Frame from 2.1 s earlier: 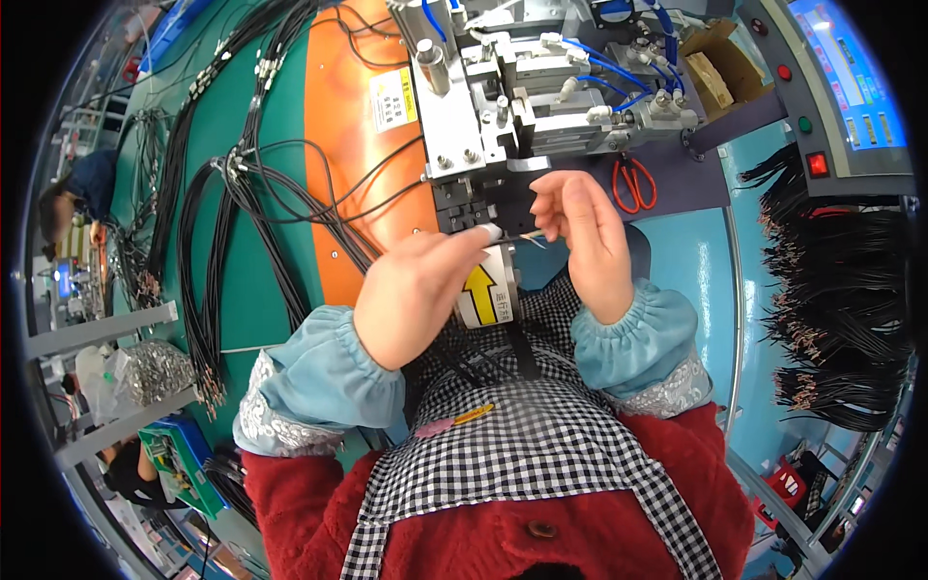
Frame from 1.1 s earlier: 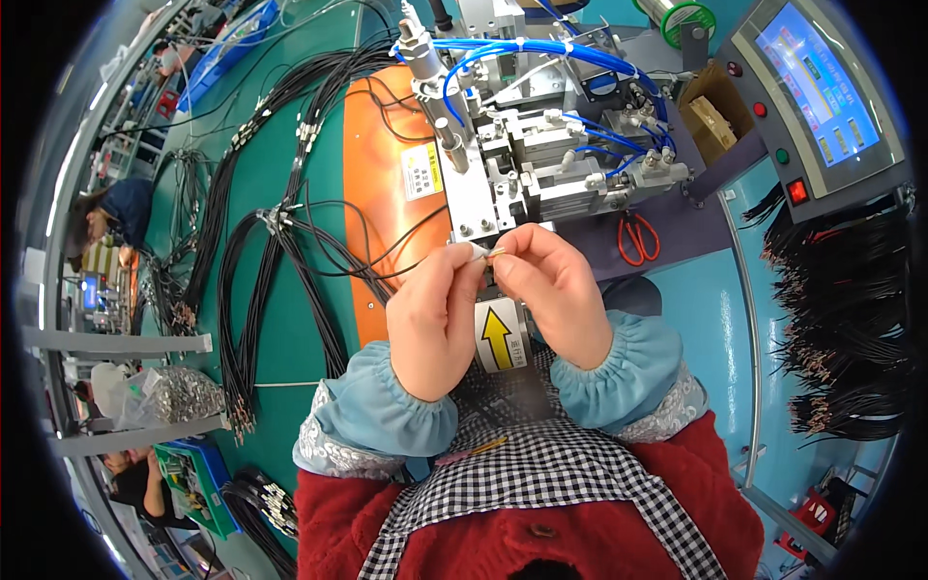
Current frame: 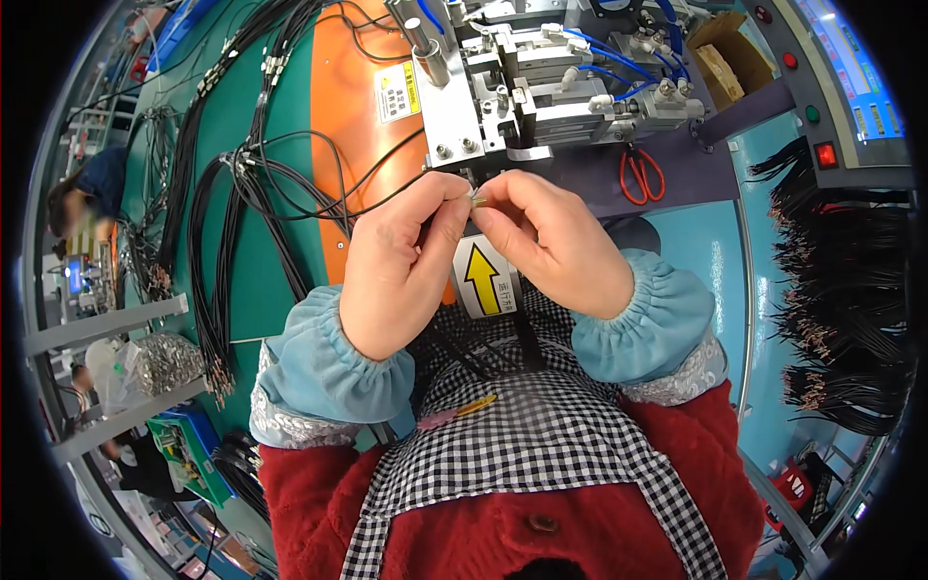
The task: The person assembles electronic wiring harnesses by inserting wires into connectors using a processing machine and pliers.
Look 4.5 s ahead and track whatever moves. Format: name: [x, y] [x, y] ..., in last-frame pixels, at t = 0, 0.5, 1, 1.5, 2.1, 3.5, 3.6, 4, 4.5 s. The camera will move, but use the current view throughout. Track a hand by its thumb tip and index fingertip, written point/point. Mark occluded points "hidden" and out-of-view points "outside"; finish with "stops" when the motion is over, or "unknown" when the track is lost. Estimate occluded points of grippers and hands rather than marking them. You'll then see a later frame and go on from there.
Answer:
left hand: [454, 213]/[469, 204] [467, 229]/[477, 222] [433, 216]/[445, 193] [439, 229]/[470, 201] [438, 233]/[469, 201] [448, 236]/[475, 204] stops
right hand: [492, 215]/[488, 210] [502, 223]/[502, 224] [512, 205]/[509, 207] stops

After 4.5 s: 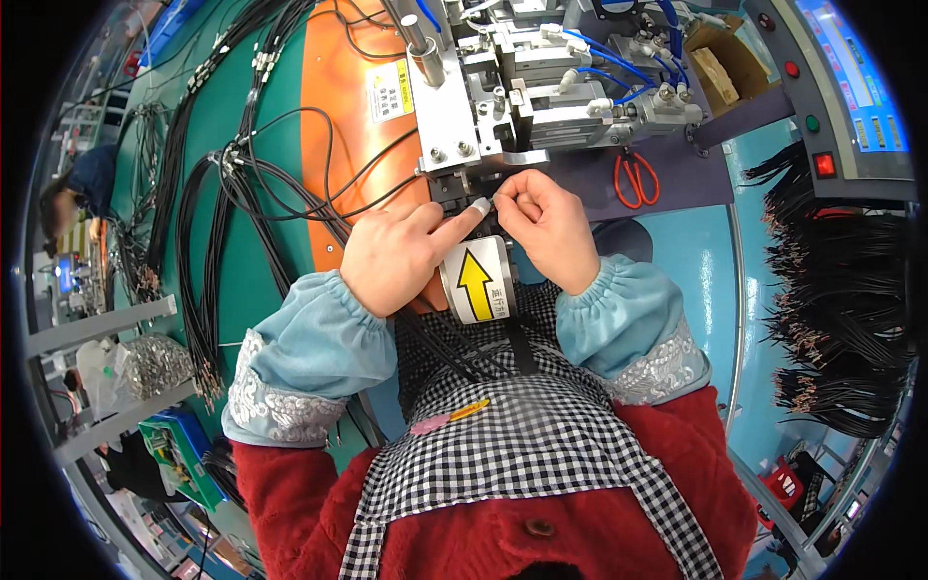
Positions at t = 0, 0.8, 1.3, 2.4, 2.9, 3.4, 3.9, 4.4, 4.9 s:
black cable with stripped wire ends: [339, 226] [340, 224] [342, 222] [308, 191] [354, 181] stops
black cable with stripped wire ends: hidden hidden hidden hidden [399, 218] [387, 222] [335, 187] [316, 186] [347, 203]
bundle of black cables with white labels: [231, 159] [231, 159] [231, 159] [231, 159] [231, 159] [231, 159] [265, 137] [247, 138] [207, 171]
left hand: [438, 242]/[468, 204] [439, 235]/[469, 205] [440, 233]/[471, 202] [395, 197]/[407, 168] [469, 323]/[482, 306] [296, 202]/[296, 187] [219, 194]/[191, 196] [170, 201]/[154, 201] [208, 210]/[197, 195]
right hand: [501, 212]/[505, 209] [508, 209]/[510, 209] [506, 206]/[511, 205] [535, 238]/[534, 247] [502, 336]/[504, 332] [512, 345]/[516, 340] [370, 246]/[375, 204] [348, 227]/[349, 208] [455, 285]/[449, 272]

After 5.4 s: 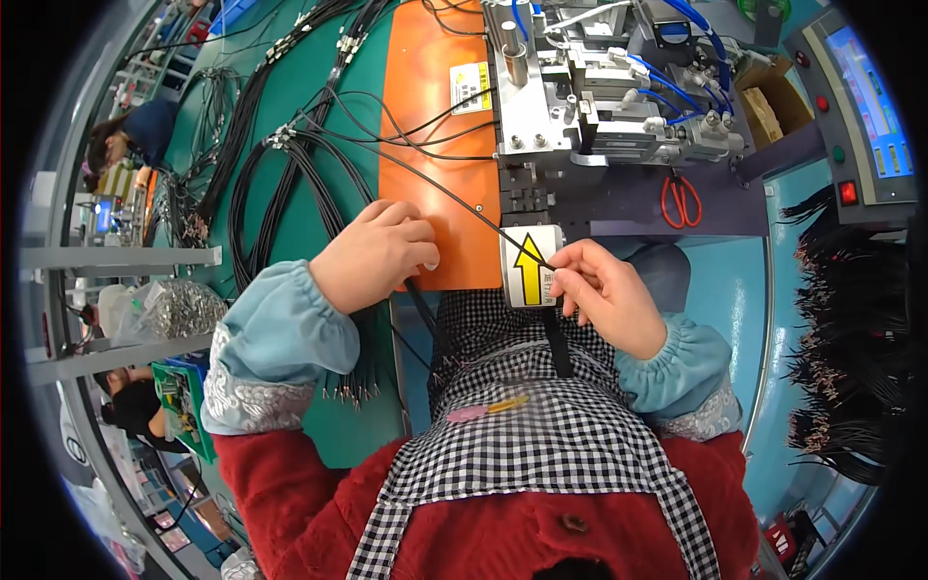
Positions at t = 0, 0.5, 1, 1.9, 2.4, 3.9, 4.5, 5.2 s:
black cable with stripped wire ends: [450, 193] [448, 191] [399, 231] [392, 199] [394, 211] [398, 227] [400, 209] [401, 204]
left hand: [416, 273]/[422, 262] [447, 335]/[448, 335] [498, 291]/[507, 272] [517, 207]/[525, 213] [509, 198]/[513, 188] [531, 225]/[534, 219] [504, 228]/[529, 201] [503, 227]/[533, 205]
right hand: [563, 281]/[555, 269] [559, 283]/[550, 271] [546, 301]/[539, 292] [535, 203]/[532, 193] [534, 195]/[531, 191] [557, 227]/[556, 227] [564, 208]/[559, 208] [565, 210]/[561, 213]

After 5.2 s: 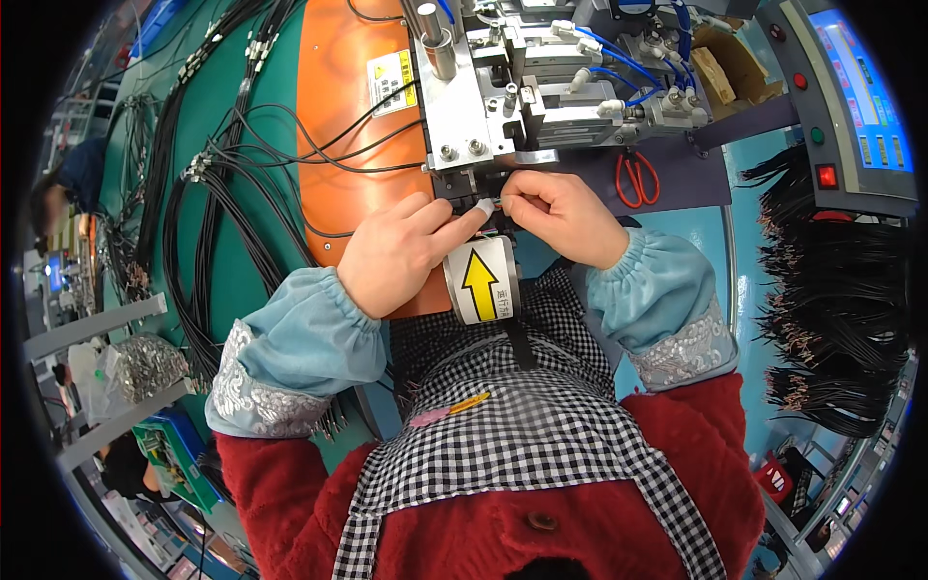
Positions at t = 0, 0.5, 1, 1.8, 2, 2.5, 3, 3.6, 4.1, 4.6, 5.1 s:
black cable with stripped wire ends: hidden hidden [327, 248] [335, 265] [336, 257] [336, 248] [334, 250] [329, 259] stops
left hand: [445, 238]/[476, 211] [451, 231]/[484, 204] [417, 242]/[434, 209] [470, 241]/[476, 224] [479, 230]/[479, 223] [466, 217]/[469, 211] [466, 219]/[468, 202] [477, 240]/[480, 223] [468, 233]/[477, 219] [469, 233]/[478, 220] [463, 222]/[472, 217]
right hand: [512, 210]/[508, 213] [510, 207]/[504, 218] [506, 206]/[501, 219] [520, 205]/[515, 195] [506, 216]/[499, 204] [487, 224]/[482, 214] [504, 213]/[499, 203] [504, 234]/[497, 223] [500, 235]/[490, 222] [497, 231]/[487, 218] [498, 225]/[490, 217]

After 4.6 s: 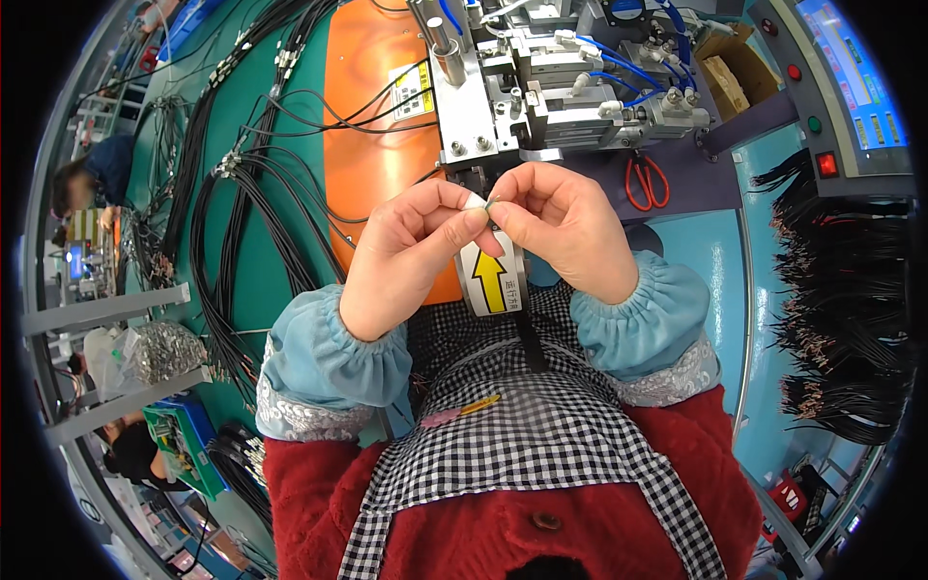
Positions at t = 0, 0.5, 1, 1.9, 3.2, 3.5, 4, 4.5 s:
left hand: [476, 221]/[485, 209] [471, 212]/[480, 207] [483, 229]/[488, 226] [459, 229]/[487, 197] [461, 238]/[489, 205] [451, 261]/[491, 208] [465, 233]/[490, 205] [463, 232]/[487, 208]
right hand: [502, 220]/[493, 208] [504, 216]/[496, 208] [512, 233]/[510, 232] [524, 211]/[521, 205] [522, 210]/[522, 215] [520, 204]/[519, 201] [517, 211]/[519, 217] [519, 213]/[516, 214]

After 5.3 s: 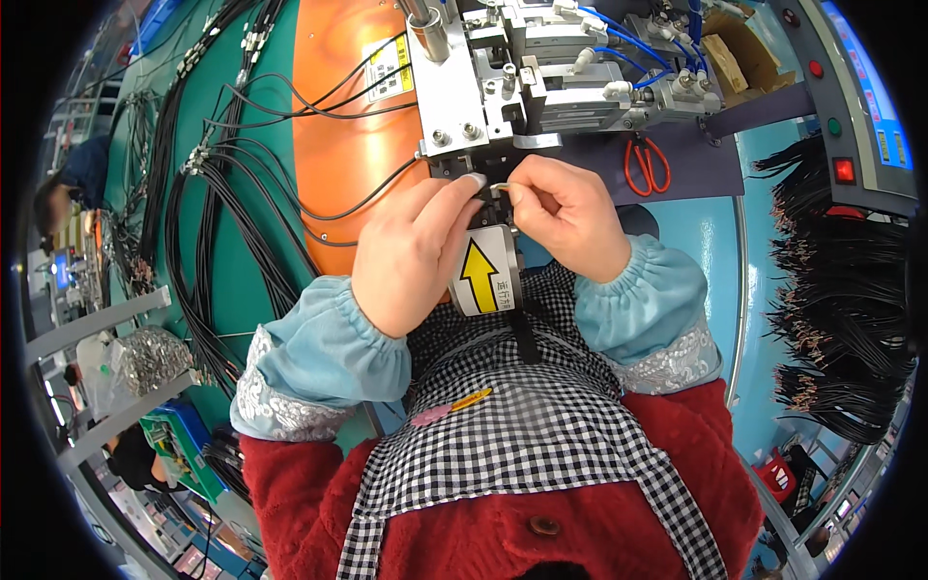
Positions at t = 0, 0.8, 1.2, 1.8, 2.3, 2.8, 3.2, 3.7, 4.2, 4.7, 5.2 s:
left hand: [468, 220]/[483, 186] [478, 203]/[488, 199] [481, 213]/[486, 210] [443, 217]/[471, 182] [444, 221]/[475, 189] [443, 228]/[475, 194] [441, 246]/[478, 197] [448, 234]/[478, 195] [453, 224]/[480, 194] [451, 217]/[476, 189] [440, 214]/[474, 191]
right hand: [514, 210]/[514, 210] [510, 214]/[507, 209] [511, 220]/[513, 221] [512, 195]/[506, 191] [513, 202]/[506, 195] [511, 200]/[508, 197] [510, 196]/[510, 195] [513, 193]/[513, 193] [506, 198]/[508, 204] [512, 192]/[510, 196] [505, 187]/[503, 192]

